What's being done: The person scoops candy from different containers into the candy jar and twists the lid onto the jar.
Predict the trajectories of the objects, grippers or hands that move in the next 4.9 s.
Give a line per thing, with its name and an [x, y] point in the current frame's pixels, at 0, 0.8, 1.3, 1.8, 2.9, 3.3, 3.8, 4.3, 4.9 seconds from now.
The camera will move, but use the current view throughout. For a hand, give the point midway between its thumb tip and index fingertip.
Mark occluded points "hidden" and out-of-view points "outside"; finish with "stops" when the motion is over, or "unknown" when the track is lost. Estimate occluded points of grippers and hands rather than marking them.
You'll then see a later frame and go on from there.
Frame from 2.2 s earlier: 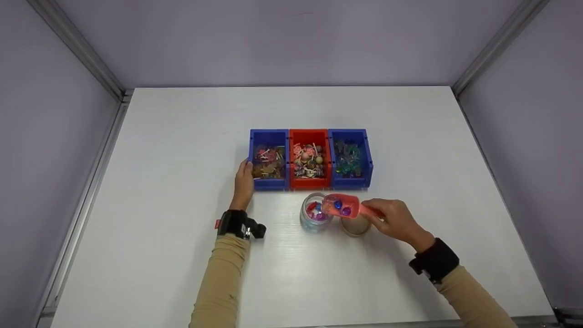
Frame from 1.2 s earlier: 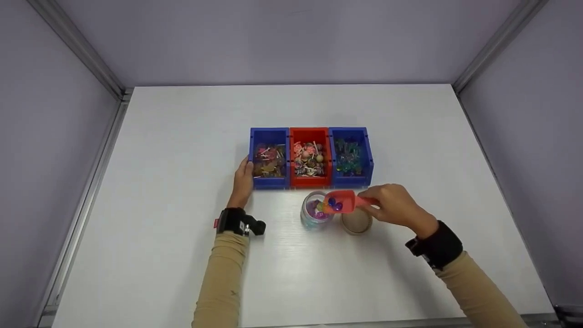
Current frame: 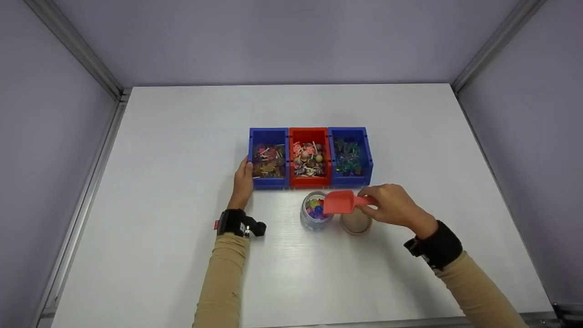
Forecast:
pink plastic scoop: [344, 201] [356, 181] [358, 173] [360, 168] [357, 168] [355, 168] [350, 170] [347, 171] [352, 168]
right hand: [358, 203] [372, 184] [374, 173] [372, 162] [359, 157] [360, 157] [357, 165] [356, 170] [359, 176]

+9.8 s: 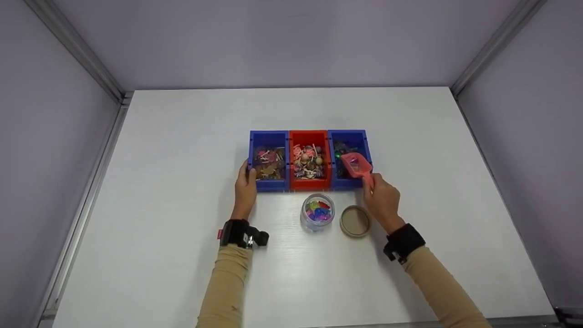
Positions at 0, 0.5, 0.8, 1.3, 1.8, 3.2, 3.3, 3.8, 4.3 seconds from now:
pink plastic scoop: [358, 167] [357, 172] [356, 181] [350, 200] [341, 210] [342, 204] stops
left hand: [252, 163] [263, 180] [294, 192] [316, 206] [316, 202] [316, 198] [316, 198] [316, 198] [302, 195]
right hand: [366, 178] [367, 184] [369, 194] [365, 211] [357, 218] [355, 205] [355, 205] [358, 207] [360, 211]

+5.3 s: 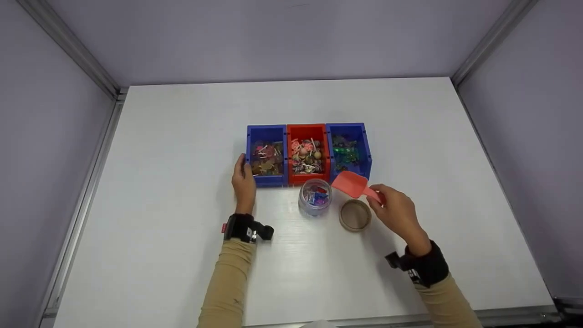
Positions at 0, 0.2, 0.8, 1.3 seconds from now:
pink plastic scoop: [353, 185] [357, 180] [358, 166] [354, 162]
right hand: [370, 193] [373, 188] [370, 166] [365, 154]

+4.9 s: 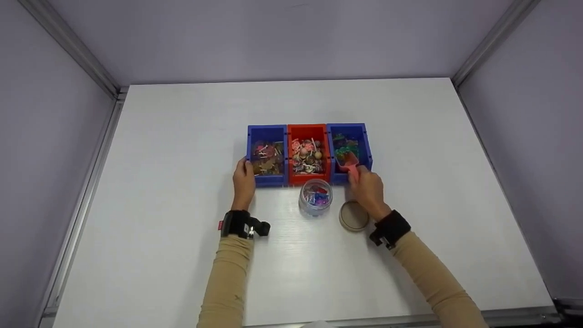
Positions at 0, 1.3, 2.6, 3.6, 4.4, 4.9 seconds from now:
pink plastic scoop: [349, 163] [358, 161] [362, 162] [361, 166] [349, 185] [347, 192]
right hand: [353, 172] [364, 171] [370, 173] [372, 178] [364, 193] [361, 199]

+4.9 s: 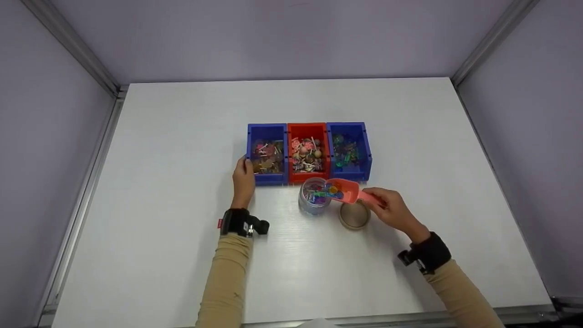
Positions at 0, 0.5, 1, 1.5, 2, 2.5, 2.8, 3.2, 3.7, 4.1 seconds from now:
pink plastic scoop: [346, 190] [346, 191] [344, 188] [341, 187] [343, 190] [350, 183] [353, 175] [358, 167] [353, 163] [350, 162]
right hand: [361, 197] [362, 196] [359, 191] [357, 188] [360, 191] [368, 183] [371, 176] [373, 167] [367, 158] [360, 155]

